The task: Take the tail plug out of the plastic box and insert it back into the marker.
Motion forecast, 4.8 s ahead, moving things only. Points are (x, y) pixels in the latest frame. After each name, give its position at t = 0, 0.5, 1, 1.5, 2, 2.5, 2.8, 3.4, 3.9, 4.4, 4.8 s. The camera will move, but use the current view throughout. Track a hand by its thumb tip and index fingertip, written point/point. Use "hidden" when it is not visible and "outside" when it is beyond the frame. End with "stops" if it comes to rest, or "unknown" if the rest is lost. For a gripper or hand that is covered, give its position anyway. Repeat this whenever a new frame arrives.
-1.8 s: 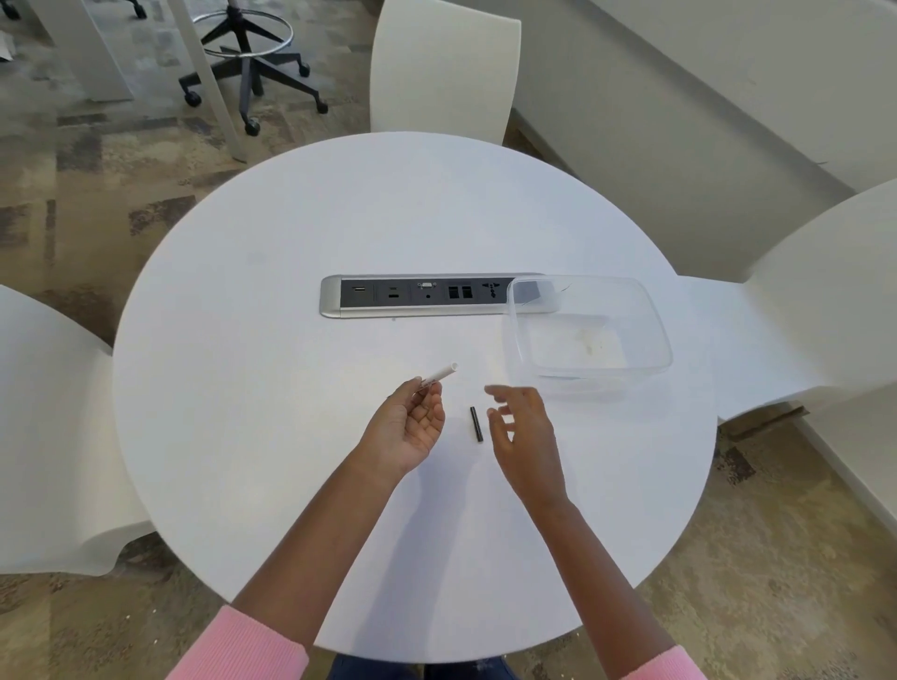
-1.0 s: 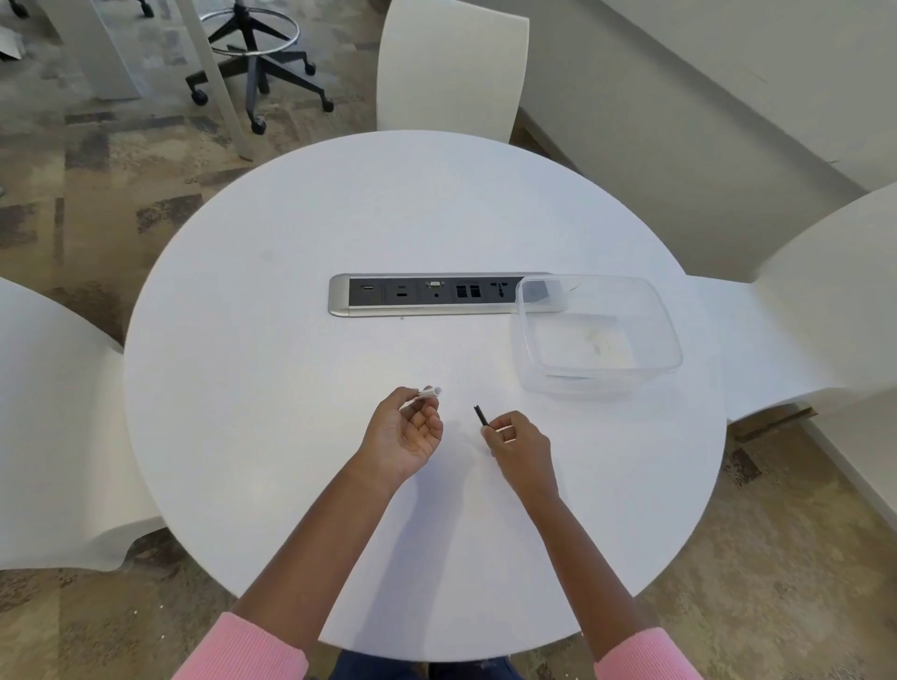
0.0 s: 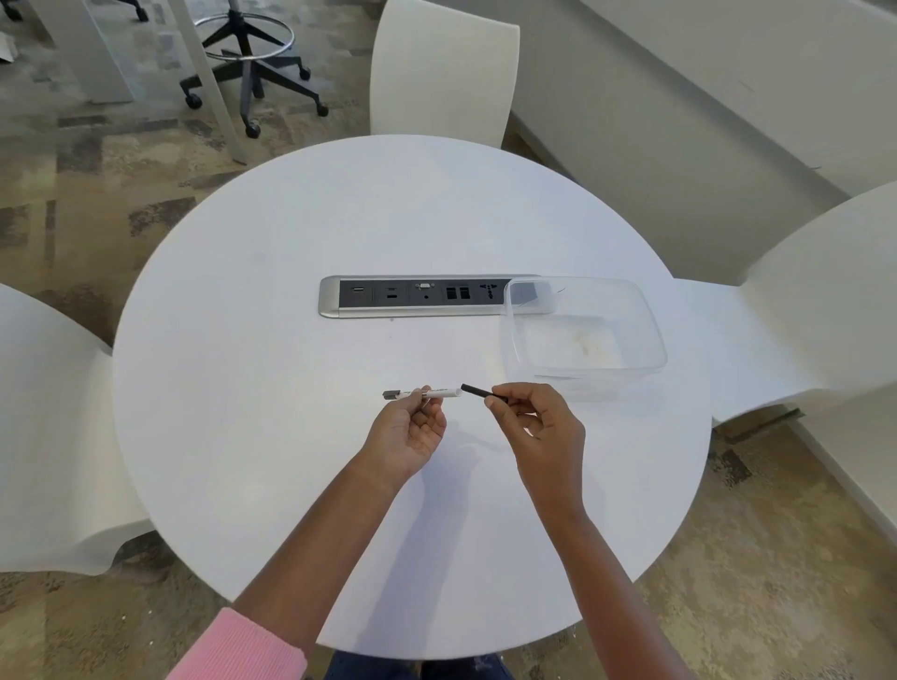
white marker with black cap: (422, 394) (418, 393) (425, 389) (421, 380) (424, 381) (426, 376) (427, 377) (424, 375) (430, 375) stops
black tail plug: (479, 393) (478, 399) (484, 403) (482, 392) (484, 395) (489, 401) (489, 406) (492, 400) (496, 409) (496, 416) (496, 420)
left hand: (428, 394)/(426, 391) (427, 393)/(432, 391) (433, 385)/(440, 386) (425, 377)/(432, 376) (431, 377)/(437, 377) (430, 371)/(439, 372) (430, 373)/(441, 372) (428, 374)/(439, 372) (437, 376)/(447, 373) stops
right hand: (491, 398)/(497, 391) (492, 406)/(489, 399) (480, 404)/(481, 399) (488, 400)/(484, 385) (493, 392)/(493, 402) (497, 390)/(504, 424) (498, 391)/(499, 431) (490, 402)/(490, 415) (503, 409)/(505, 426) (504, 405)/(511, 445) (501, 410)/(512, 442)

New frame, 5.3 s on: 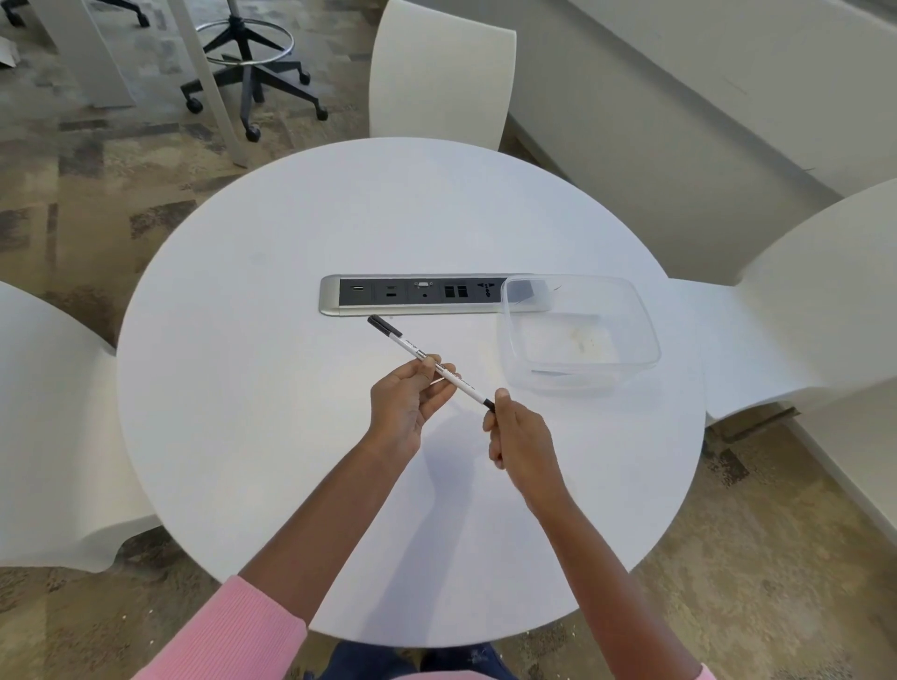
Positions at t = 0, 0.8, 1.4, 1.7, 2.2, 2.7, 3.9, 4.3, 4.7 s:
white marker with black cap: (430, 362) (427, 362) (424, 364) (419, 365) (422, 366) (424, 363) (408, 362) (416, 357) (418, 346)
left hand: (434, 361)/(445, 360) (433, 362)/(444, 361) (427, 365)/(440, 362) (422, 367)/(433, 362) (427, 367)/(438, 364) (432, 367)/(443, 363) (415, 361)/(424, 359) (422, 356)/(431, 354) (425, 347)/(437, 344)
right hand: (499, 391)/(487, 432) (492, 406)/(499, 435) (487, 411)/(502, 430) (490, 395)/(479, 431) (492, 410)/(492, 423) (493, 411)/(502, 439) (484, 408)/(483, 400) (490, 401)/(492, 404) (489, 395)/(487, 420)

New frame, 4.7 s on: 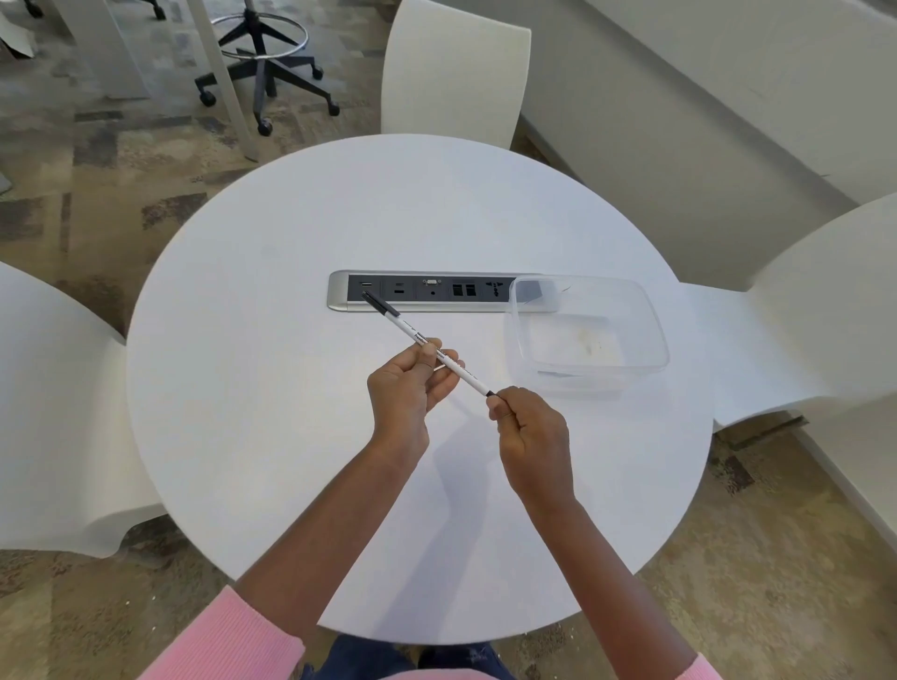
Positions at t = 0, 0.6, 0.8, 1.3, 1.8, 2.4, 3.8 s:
white marker with black cap: (426, 344) (430, 353) (429, 352) (422, 359) (430, 357) (437, 363) (443, 382)
black tail plug: (491, 395) (494, 394) (495, 393) (489, 400) (493, 407) (498, 415) (448, 444)
left hand: (433, 345)/(445, 341) (435, 355)/(447, 352) (434, 353)/(446, 350) (427, 358)/(438, 355) (435, 357)/(447, 356) (441, 362)/(453, 362) (424, 392)/(427, 373)
right hand: (496, 395)/(493, 419) (492, 393)/(496, 422) (500, 377)/(485, 418) (491, 405)/(493, 409) (496, 402)/(489, 434) (517, 383)/(481, 432) (437, 414)/(446, 406)

